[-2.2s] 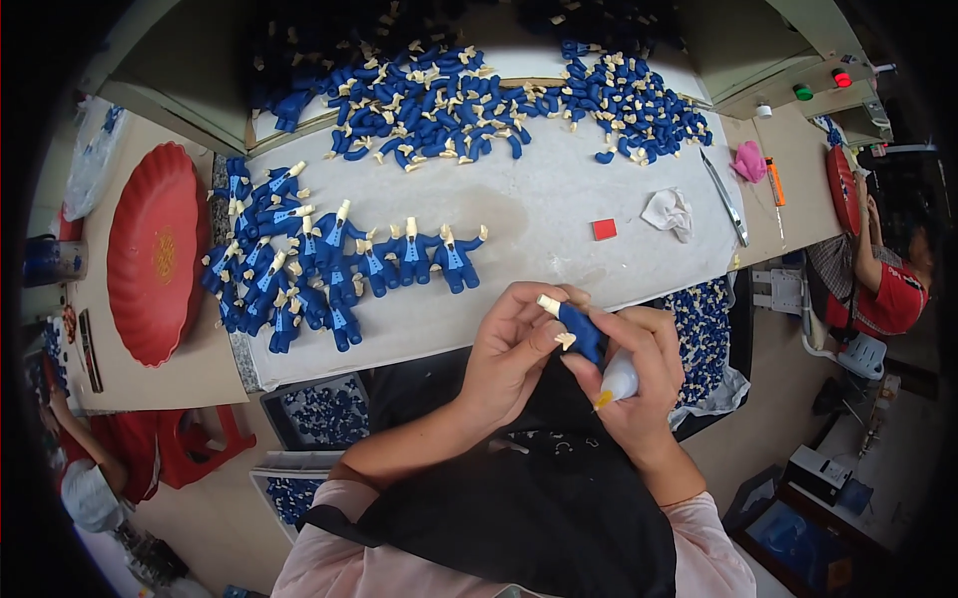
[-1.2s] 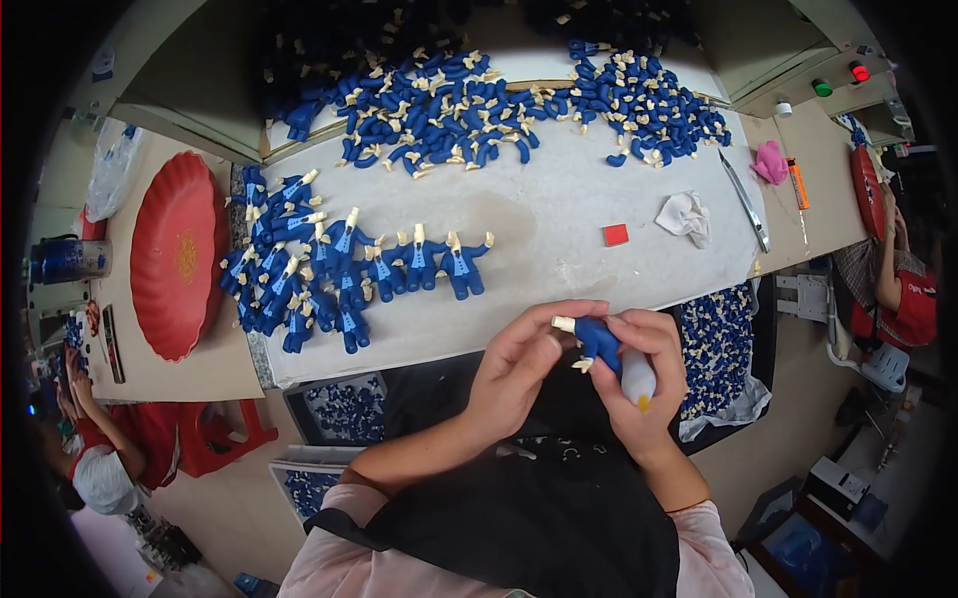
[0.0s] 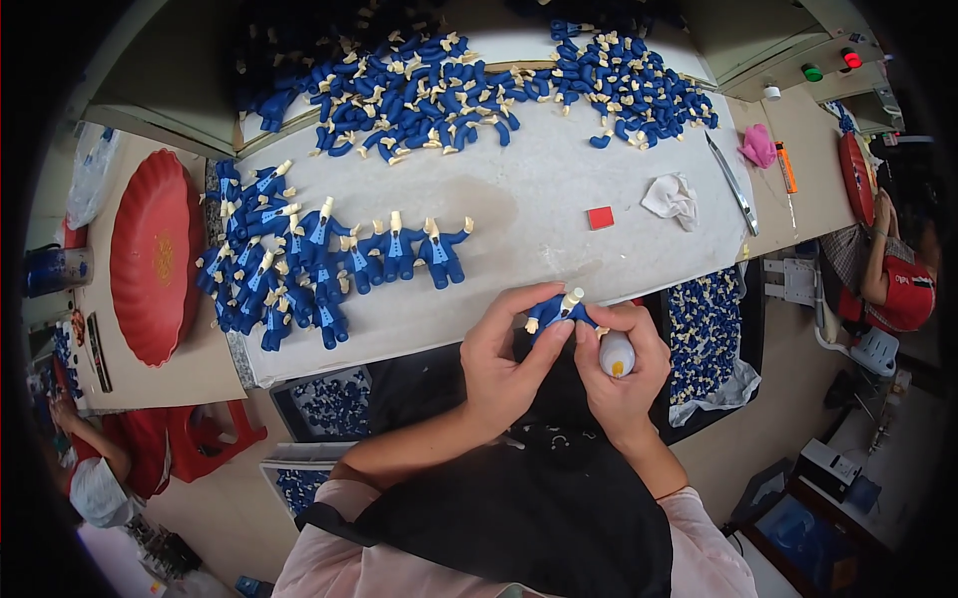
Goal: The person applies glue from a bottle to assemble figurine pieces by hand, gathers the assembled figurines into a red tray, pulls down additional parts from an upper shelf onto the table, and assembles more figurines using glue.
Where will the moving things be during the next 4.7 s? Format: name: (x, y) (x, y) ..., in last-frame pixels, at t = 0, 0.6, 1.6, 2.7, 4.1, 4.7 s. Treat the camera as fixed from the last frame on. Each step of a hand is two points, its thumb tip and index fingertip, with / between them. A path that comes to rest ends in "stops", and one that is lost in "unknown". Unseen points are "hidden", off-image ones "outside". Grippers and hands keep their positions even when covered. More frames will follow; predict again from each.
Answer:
glue bottle with yellow nozzle: (615, 354) (649, 356) (628, 334) (652, 345) (652, 404) (644, 403)
blue headless figurine: (563, 312) (502, 322) hidden (314, 203) stops
blue headless figurine: hidden hidden hidden (541, 270) (565, 327) hidden
left hand: (563, 327)/(553, 288) (501, 335)/(491, 255) (376, 161)/(381, 144) (557, 297)/(561, 230) (553, 328)/(575, 291) unknown
right hand: (578, 327)/(595, 313) (606, 338)/(628, 284) (586, 322)/(595, 294) (646, 372)/(639, 299) (603, 427)/(666, 389) (596, 421)/(657, 389)

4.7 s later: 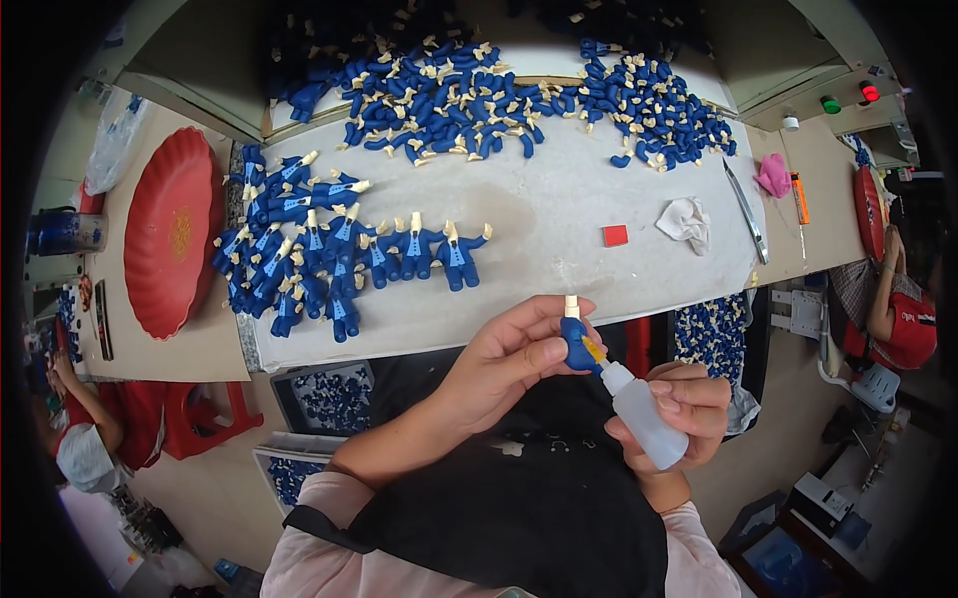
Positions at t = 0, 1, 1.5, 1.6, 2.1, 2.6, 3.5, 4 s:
glue bottle with yellow nozzle: (645, 417) (635, 419) (632, 413) (637, 413) (640, 413) (640, 409) (641, 408) (674, 215)
right hand: (596, 431)/(659, 404) (590, 428)/(650, 409) (588, 426)/(647, 395) (589, 427)/(650, 394) (590, 428)/(652, 397) (590, 421)/(652, 395) (593, 421)/(654, 389) (649, 227)/(664, 188)

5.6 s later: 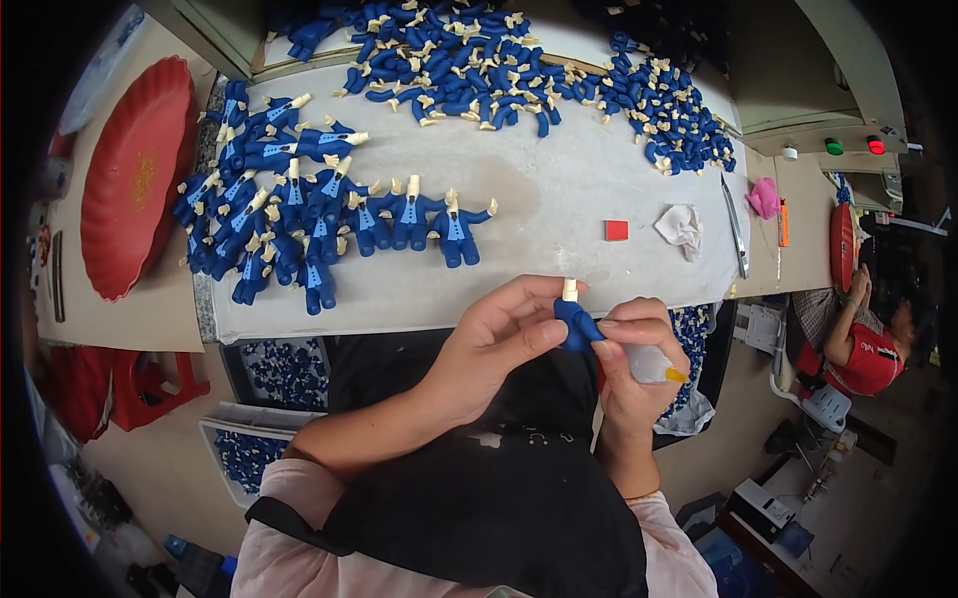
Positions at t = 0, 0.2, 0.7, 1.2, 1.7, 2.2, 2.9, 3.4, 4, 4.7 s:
glue bottle with yellow nozzle: (650, 365) (644, 368) (632, 387) (585, 416) (611, 417) (617, 407) (723, 218) (736, 232) stops
blue headless figurine: (575, 323) (575, 323) (576, 326) (565, 327) (575, 347) (577, 343) (519, 335) (351, 370) (242, 359) (231, 356)
small blue figurine arm: (590, 327) (587, 326) (587, 330) (576, 341) (566, 353) (565, 347) (504, 339) (338, 378) (236, 368) (223, 363)
left hand: (559, 328)/(574, 292) (562, 328)/(577, 293) (565, 332)/(579, 291) (563, 343)/(576, 306) (555, 328)/(585, 306) (555, 322)/(589, 309) (483, 316)/(524, 289) (312, 366)/(345, 322) (218, 365)/(231, 326) (207, 360)/(216, 324)
right hand: (585, 338)/(601, 329) (584, 336)/(600, 327) (588, 339)/(600, 326) (578, 370)/(584, 353) (562, 396)/(607, 372) (578, 375)/(607, 356) (729, 231)/(765, 223) (359, 118)/(347, 94) (308, 120)/(270, 106) (295, 106)/(280, 68)

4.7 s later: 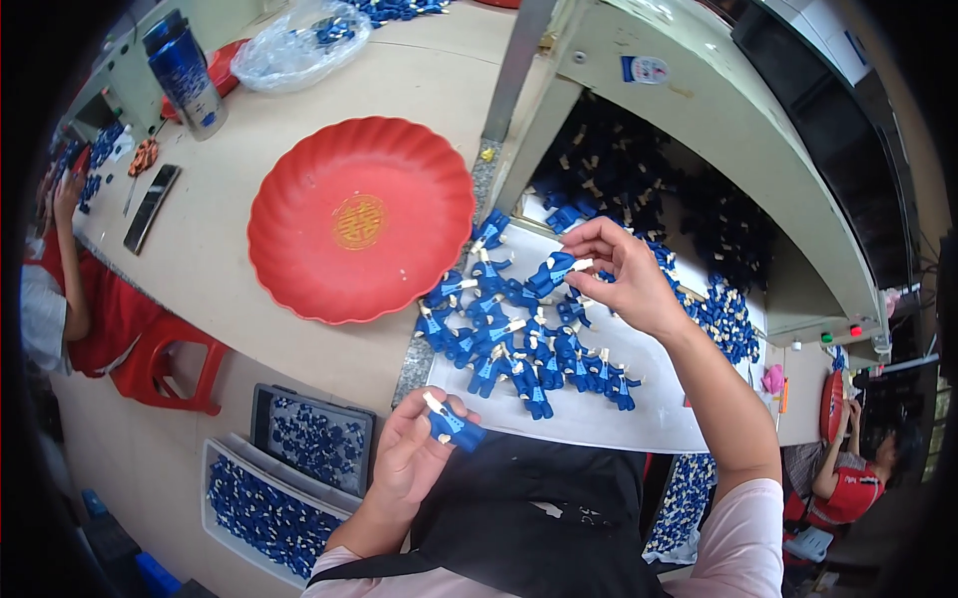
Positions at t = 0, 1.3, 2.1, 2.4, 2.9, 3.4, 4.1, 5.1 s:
glue bottle with yellow nozzle: (756, 403) (756, 403) (756, 403) (756, 403) (756, 403) (756, 403) (756, 403) (728, 441)
blue headless figurine: (454, 426) (437, 345) (441, 279) (435, 291) (435, 291) (450, 288) (658, 426) (685, 420)
blue headless figurine: (552, 274) (829, 121) (726, 7) outside (706, 4) outside hidden hidden
small blue figurine arm: (439, 429) hidden hidden hidden hidden hidden (647, 420) (678, 423)
left hand: (421, 421)/(440, 395) (400, 337)/(419, 307) (403, 267)/(414, 240) (393, 291)/(412, 259) (396, 291)/(413, 260) (409, 282)/(417, 254) (644, 403)/(660, 391) (676, 407)/(684, 400)
right hand: (572, 275)/(567, 239) (821, 173)/(830, 104) outside outside/(723, 0) outside/(716, 13) outside (826, 449)/(831, 438) (699, 464)/(713, 436)

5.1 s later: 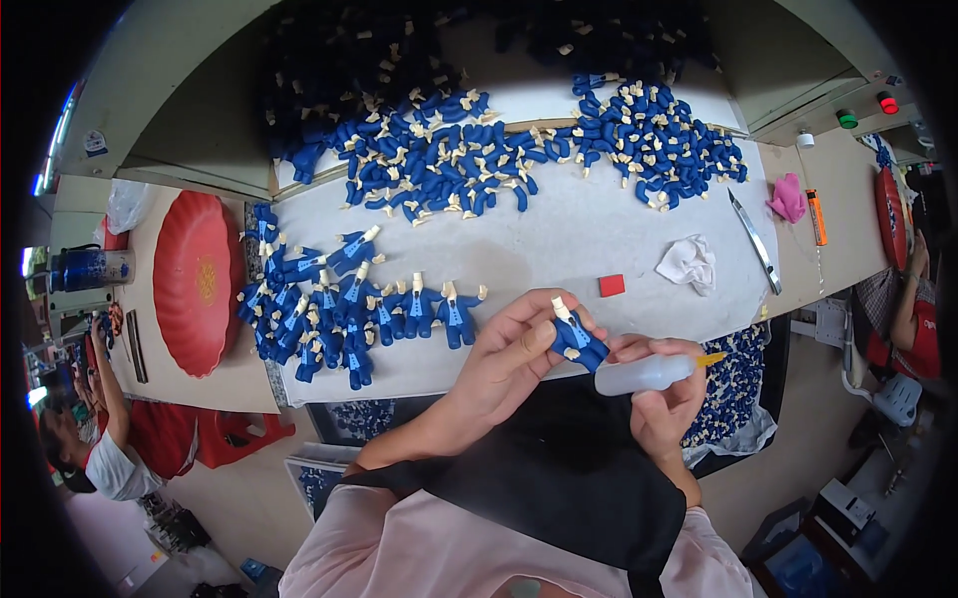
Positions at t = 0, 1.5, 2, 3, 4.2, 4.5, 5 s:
glue bottle with yellow nozzle: (647, 374) (659, 432) (625, 442) (622, 436) stops
blue headless figurine: (576, 336) (561, 370) (560, 375) (561, 374) (552, 361) stops
small blue figurine arm: (563, 345) hidden hidden hidden (531, 350) stops
left hand: (545, 324)/(573, 302) (545, 359)/(575, 326) (545, 365)/(579, 334) (550, 363)/(579, 332) (549, 364)/(561, 327) stops
right hand: (632, 397)/(654, 345) (622, 451)/(685, 411) (591, 453)/(648, 427) (590, 447)/(647, 423) (581, 447)/(634, 424) (583, 446)/(636, 421) (585, 443)/(640, 418)

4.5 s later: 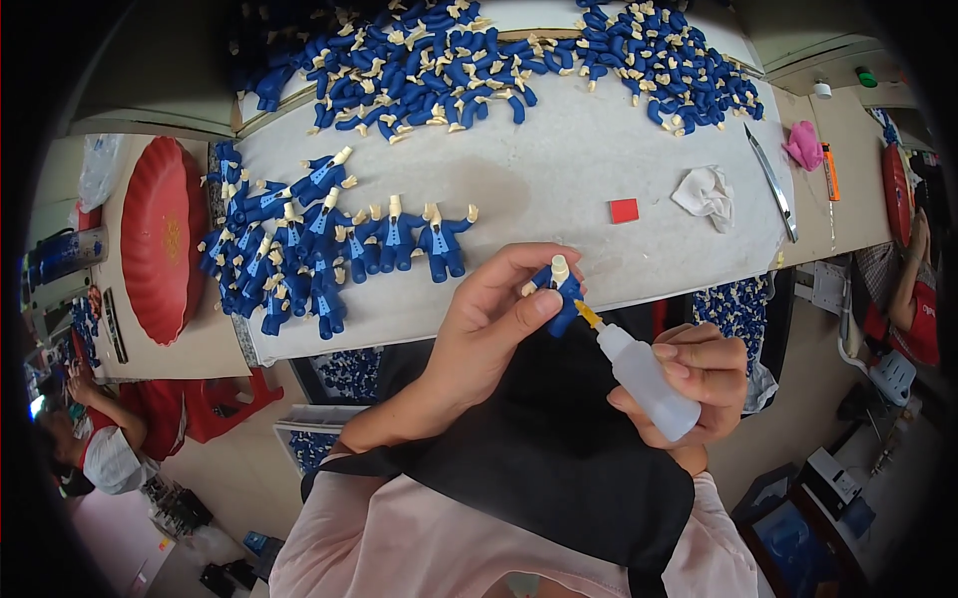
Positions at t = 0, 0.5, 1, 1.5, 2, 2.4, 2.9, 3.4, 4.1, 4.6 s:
glue bottle with yellow nozzle: (650, 384) (653, 382) (713, 212) (565, 79) (699, 229) (666, 333) (646, 352) (635, 349) (632, 353) (630, 318)
blue headless figurine: (563, 295) (563, 294) (553, 300) (520, 300) (551, 307) (565, 310) (563, 310) (558, 305) (563, 308) (560, 292)
small blue figurine arm: (536, 281) (538, 279) hidden hidden hidden hidden hidden (532, 296) (535, 312) (534, 293)
small blue figurine arm: hidden hidden hidden hidden (633, 208) (607, 300) (594, 308) (589, 308) (590, 312) (581, 287)
left hand: (559, 300)/(571, 257) (558, 299)/(570, 256) (534, 290)/(561, 250) (499, 293)/(529, 248) (531, 300)/(556, 257) (551, 310)/(560, 268) (553, 315)/(559, 273) (554, 316)/(557, 276) (560, 320)/(561, 289) (557, 300)/(553, 270)
right hand: (596, 399)/(666, 367) (600, 395)/(671, 363) (678, 223)/(711, 194) (543, 94)/(563, 72) (628, 221)/(632, 197) (602, 311)/(610, 287) (589, 316)/(598, 297) (583, 317)/(593, 294) (587, 323)/(595, 303) (585, 298)/(593, 282)

